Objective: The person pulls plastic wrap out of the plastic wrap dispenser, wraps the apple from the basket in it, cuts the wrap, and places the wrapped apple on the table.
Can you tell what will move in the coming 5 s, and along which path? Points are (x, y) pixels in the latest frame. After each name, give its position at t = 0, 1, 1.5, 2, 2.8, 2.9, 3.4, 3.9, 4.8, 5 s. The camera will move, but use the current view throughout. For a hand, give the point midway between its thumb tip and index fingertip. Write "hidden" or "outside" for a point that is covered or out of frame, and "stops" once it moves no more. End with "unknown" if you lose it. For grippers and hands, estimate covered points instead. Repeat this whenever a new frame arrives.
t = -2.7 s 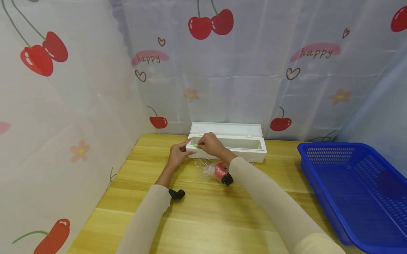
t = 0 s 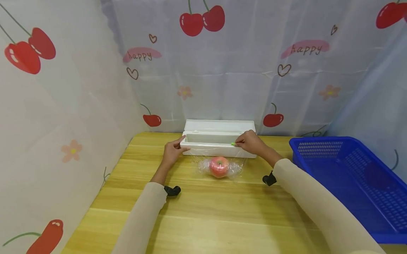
green slide cutter: (233, 144) (246, 145) (248, 145) (252, 144) (256, 145) stops
left hand: (189, 142) (189, 141) (189, 142) (189, 142) (189, 141) (189, 142) (189, 142) (189, 142) (190, 145) (192, 150)
right hand: (236, 145) (249, 146) (251, 145) (255, 144) (260, 145) (260, 145) (261, 145) (252, 153) stops

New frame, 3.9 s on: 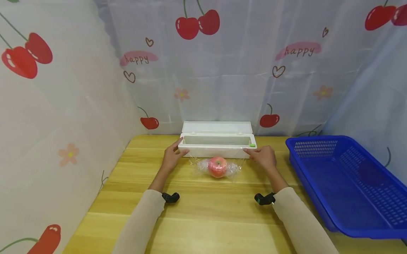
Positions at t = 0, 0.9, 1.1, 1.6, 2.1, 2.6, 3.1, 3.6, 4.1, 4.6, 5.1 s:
left hand: (187, 144) (187, 147) (189, 151) (190, 160) (190, 167) (188, 163) (199, 153) (217, 157) (218, 163) stops
right hand: (249, 153) (248, 154) (250, 155) (252, 158) (252, 166) (255, 165) (243, 153) (228, 158) (223, 164) stops

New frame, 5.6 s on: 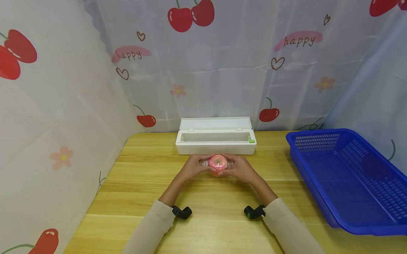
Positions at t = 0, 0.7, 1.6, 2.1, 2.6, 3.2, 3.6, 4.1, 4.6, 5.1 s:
red apple: (218, 164) (218, 155) (219, 150) stops
clear plastic wrap sheet: (218, 164) (219, 155) (219, 150) (221, 148) stops
left hand: (216, 162) (217, 153) (216, 147) (217, 144) (216, 145) (215, 146) (215, 146) (211, 143) (214, 146) (207, 143)
right hand: (220, 164) (224, 154) (226, 149) (228, 146) stops

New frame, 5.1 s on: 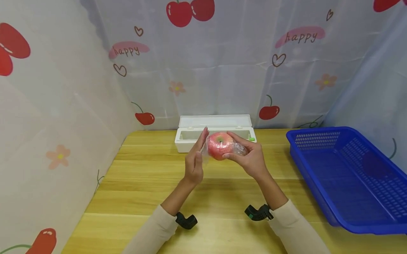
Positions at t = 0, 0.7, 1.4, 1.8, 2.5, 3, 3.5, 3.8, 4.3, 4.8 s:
red apple: (220, 146) (219, 145) (218, 145) (215, 147) (216, 147) (209, 152) (208, 152) (209, 151) (208, 151) (217, 146)
clear plastic wrap sheet: (223, 147) (222, 146) (221, 146) (219, 148) (219, 149) (213, 153) (212, 153) (212, 152) (211, 152) (219, 147)
left hand: (207, 142) (208, 140) (204, 140) (205, 138) (206, 137) (198, 137) (199, 141) (199, 139) (196, 137) (213, 137)
right hand: (228, 144) (227, 143) (226, 144) (222, 147) (223, 146) (217, 150) (216, 150) (217, 150) (216, 151) (224, 145)

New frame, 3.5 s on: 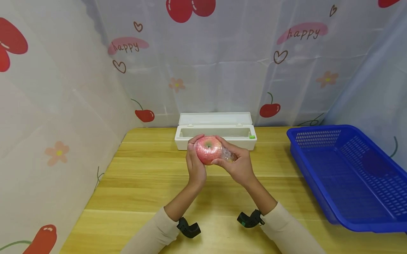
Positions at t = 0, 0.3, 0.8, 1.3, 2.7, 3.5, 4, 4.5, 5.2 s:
red apple: (209, 150) (209, 150) (208, 149) (217, 145) (218, 143) (214, 141) (215, 141) (211, 137) (211, 137)
clear plastic wrap sheet: (212, 151) (213, 150) (211, 150) (219, 145) (219, 143) (215, 142) (215, 141) (212, 138) (211, 138)
left hand: (199, 139) (199, 137) (197, 135) (214, 135) (217, 140) (214, 139) (214, 139) (210, 136) (210, 137)
right hand: (216, 149) (217, 148) (216, 149) (224, 144) (226, 142) (224, 139) stops

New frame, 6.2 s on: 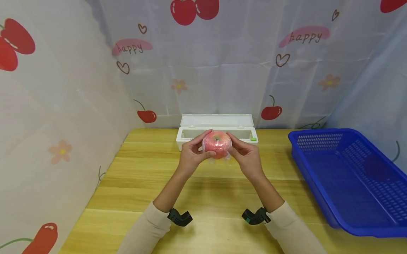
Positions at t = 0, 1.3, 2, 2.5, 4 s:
red apple: (218, 145) (220, 149) (222, 152) (219, 148) (217, 148)
clear plastic wrap sheet: (218, 145) (220, 149) (222, 153) (219, 150) (217, 149)
left hand: (215, 141) (218, 143) (223, 146) (219, 141) (217, 139)
right hand: (229, 140) (227, 144) (226, 148) (226, 145) (224, 146)

